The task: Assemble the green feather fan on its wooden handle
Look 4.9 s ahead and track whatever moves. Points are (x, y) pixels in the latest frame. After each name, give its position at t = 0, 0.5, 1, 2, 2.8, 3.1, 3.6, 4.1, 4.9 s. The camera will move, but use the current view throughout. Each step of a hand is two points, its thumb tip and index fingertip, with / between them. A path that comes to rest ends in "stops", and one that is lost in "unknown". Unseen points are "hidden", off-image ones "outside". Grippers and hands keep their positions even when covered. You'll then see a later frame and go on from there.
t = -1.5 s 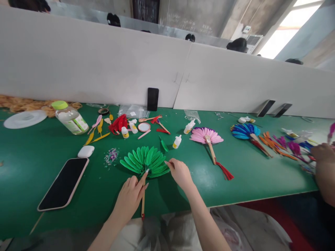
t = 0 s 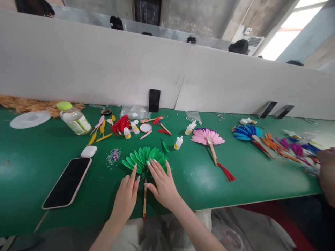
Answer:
green feather: (165, 146) (165, 146) (165, 146) (165, 146) (165, 146) (165, 146) (165, 146) (166, 146) (160, 152)
left hand: (139, 181)/(137, 166) (139, 182)/(138, 167) (150, 146)/(150, 145) (156, 145)/(154, 148) (156, 147)/(153, 149) (156, 148)/(153, 150) (151, 138)/(151, 142) (126, 165)/(132, 160) (130, 180)/(137, 178)
right hand: (147, 184)/(148, 165) (143, 186)/(145, 166) (140, 188)/(144, 166) (140, 188)/(144, 166) unknown

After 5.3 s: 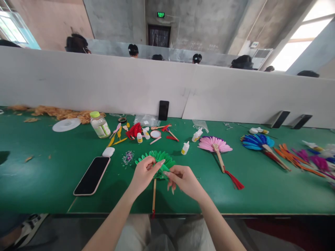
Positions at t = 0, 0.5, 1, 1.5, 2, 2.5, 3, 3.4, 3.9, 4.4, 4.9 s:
green feather: (163, 167) (154, 195) (130, 207) (145, 205) (151, 187) (157, 167) (157, 154) (160, 151) stops
green feather: (167, 172) (171, 176) (187, 179) (199, 171) (198, 168) (198, 168) hidden hidden hidden hidden hidden
left hand: (163, 162)/(153, 171) (162, 182)/(148, 183) (148, 208)/(138, 201) (161, 197)/(149, 198) (163, 177)/(152, 180) (167, 158)/(159, 161) (170, 147)/(156, 151) (171, 147)/(164, 155) (174, 143)/(161, 151) stops
right hand: (165, 173)/(169, 181) (176, 176)/(180, 181) (193, 179)/(198, 186) (199, 166)/(198, 162) unknown

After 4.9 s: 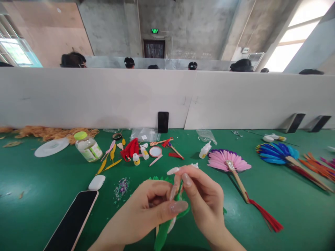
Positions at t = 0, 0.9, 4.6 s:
green feather: (163, 234) (164, 234) (195, 222)
left hand: (185, 203)/(165, 216) (186, 203)/(165, 214) (157, 176)/(155, 198)
right hand: (182, 180)/(175, 175) (184, 176)/(175, 173) (199, 191)/(186, 185)

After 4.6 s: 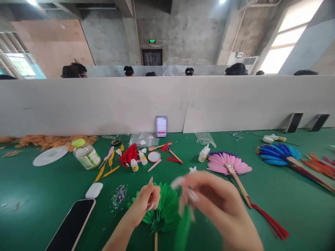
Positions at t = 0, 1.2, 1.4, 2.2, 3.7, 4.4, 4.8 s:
green feather: (184, 227) (147, 228) (146, 226) (147, 224) (143, 211) (147, 219) (147, 221)
left hand: (153, 182)/(152, 205) (155, 202)/(152, 211) (154, 200)/(152, 209) (156, 202)/(153, 211) (150, 193)/(149, 207) (158, 199)/(152, 211) (159, 200)/(153, 213)
right hand: (189, 195)/(177, 189) (154, 194)/(150, 187) (152, 196)/(150, 186) (155, 193)/(151, 190) (159, 188)/(152, 187) (155, 192)/(153, 187) (156, 191)/(153, 186)

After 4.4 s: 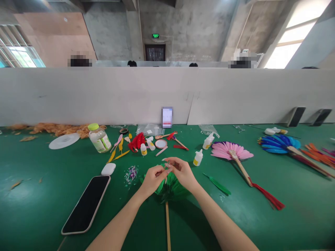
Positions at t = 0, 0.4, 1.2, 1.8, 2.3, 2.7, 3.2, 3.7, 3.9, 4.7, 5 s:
right hand: (167, 165)/(164, 161) (169, 163)/(165, 161) (166, 167)/(165, 165) (166, 167)/(166, 167) (167, 165)/(168, 167) (167, 164)/(167, 167) (168, 164)/(168, 168) (168, 162)/(168, 169) (169, 160)/(169, 169) stops

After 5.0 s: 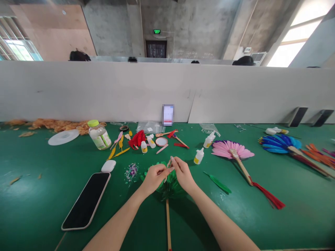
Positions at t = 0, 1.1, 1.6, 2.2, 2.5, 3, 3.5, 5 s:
green feather: (162, 184) (162, 181) (162, 181) (162, 182) (162, 182) (162, 180) (163, 181) (166, 178)

